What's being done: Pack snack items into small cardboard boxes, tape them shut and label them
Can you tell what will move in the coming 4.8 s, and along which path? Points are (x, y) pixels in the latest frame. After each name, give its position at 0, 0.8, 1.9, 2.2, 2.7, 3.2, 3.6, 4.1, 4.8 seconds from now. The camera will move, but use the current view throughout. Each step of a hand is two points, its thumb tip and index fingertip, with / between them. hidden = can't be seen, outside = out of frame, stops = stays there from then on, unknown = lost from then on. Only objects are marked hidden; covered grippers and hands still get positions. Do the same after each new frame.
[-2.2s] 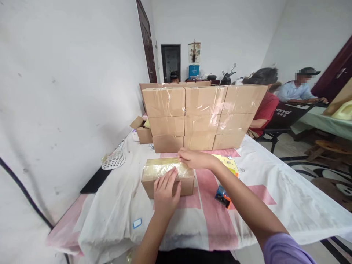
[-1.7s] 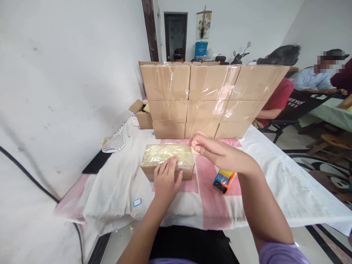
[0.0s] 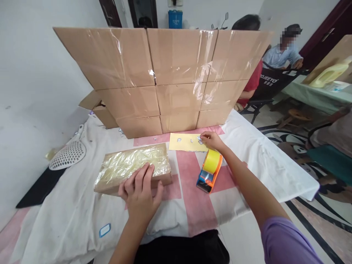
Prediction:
small taped cardboard box: (134, 170) (127, 172) (127, 172) (127, 172) (127, 172) (127, 171) (125, 185) (138, 186) (137, 182)
small white label sticker: (200, 139) (200, 140) (205, 135) (206, 135) (214, 129) (179, 160) (177, 162) (178, 168) (180, 166)
blue-bordered label sticker: hidden (170, 155) (170, 155) (170, 155) (170, 155) (170, 155) (170, 155) (173, 162) (175, 171)
left hand: (158, 180)/(153, 165) (199, 140)/(199, 141) (199, 140)/(201, 142) (201, 140)/(199, 146) (183, 112)/(191, 120) (108, 155)/(104, 163) (109, 160)/(108, 167) (126, 158)/(123, 164) (125, 157)/(122, 164)
right hand: (200, 138)/(200, 139) (201, 137)/(200, 138) (205, 136)/(205, 138) (205, 135)/(206, 137) (214, 130)/(214, 131) (179, 161)/(179, 164) (179, 161)/(178, 167) (178, 167)/(179, 172) (181, 164)/(181, 168)

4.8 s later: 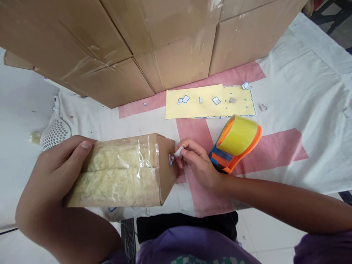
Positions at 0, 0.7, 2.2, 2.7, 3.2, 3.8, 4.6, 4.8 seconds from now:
small taped cardboard box: (124, 172) (123, 172) (121, 158) (119, 156) (117, 157) (120, 158) (114, 157) (108, 156)
small white label sticker: (179, 152) (175, 153) (160, 164) (155, 162) (155, 162) (161, 163) hidden hidden
blue-bordered label sticker: (172, 159) (174, 167) hidden hidden hidden hidden hidden hidden
left hand: (89, 146)/(92, 154) (91, 146)/(95, 151) (78, 142)/(90, 147) (77, 142)/(87, 148) (75, 143)/(85, 149) (78, 142)/(88, 149) (66, 143)/(83, 148) (61, 145)/(79, 150)
right hand: (180, 150)/(180, 155) (176, 151)/(177, 156) (159, 164)/(153, 160) (158, 159)/(155, 163) (155, 159)/(154, 161) (164, 158)/(163, 162) (202, 105)/(198, 106) (206, 103)/(202, 102)

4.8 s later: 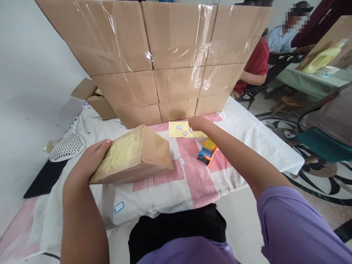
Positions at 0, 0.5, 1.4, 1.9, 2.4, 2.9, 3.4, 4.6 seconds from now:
small taped cardboard box: (132, 155) (133, 155) (134, 157) (133, 160) (137, 158) (143, 158) (149, 159) (147, 161)
left hand: (111, 142)/(112, 150) (109, 142)/(110, 150) (111, 143)/(113, 149) (114, 142)/(117, 146) (115, 141)/(119, 145) (127, 139)/(128, 148) (135, 140)/(133, 149) (137, 141)/(132, 150)
right hand: (194, 129)/(192, 129) (193, 132)/(195, 133) (186, 134)/(184, 133) (182, 139)/(181, 140) (191, 132)/(188, 132) (185, 138)/(181, 138) (188, 129)/(185, 130) (183, 155)/(179, 156)

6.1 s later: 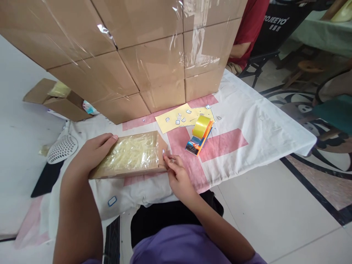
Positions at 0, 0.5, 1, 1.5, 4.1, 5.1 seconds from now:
small taped cardboard box: (132, 155) (127, 161) outside (247, 28) (247, 28) hidden
left hand: (117, 138)/(116, 145) (89, 144)/(101, 139) (151, 152)/(152, 144) (110, 151)/(115, 144) unknown
right hand: (170, 169)/(161, 156) (159, 187)/(166, 135) (266, 117)/outside (223, 84)/(268, 58) (134, 191)/(128, 172) (160, 155)/(151, 150)

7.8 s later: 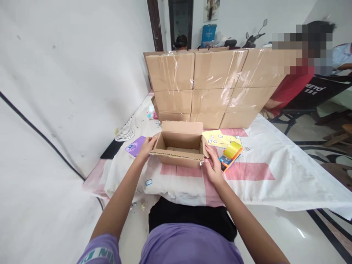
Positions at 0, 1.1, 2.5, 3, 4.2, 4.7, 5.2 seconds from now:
small cardboard box with flaps: (179, 147) (179, 149) (181, 146) (180, 144) (181, 150) (187, 142) (186, 143)
purple packet: (136, 147) (183, 143) (181, 146) (181, 146) hidden hidden hidden
left hand: (156, 136)/(156, 139) (173, 150)/(191, 134) (155, 136)/(153, 139) (163, 165)/(156, 138) (158, 148)/(156, 137) unknown
right hand: (206, 159)/(205, 148) (209, 158)/(206, 148) (209, 156)/(214, 144) (204, 155)/(197, 147) (203, 140)/(202, 130) (202, 140)/(198, 138) (202, 142)/(197, 142)

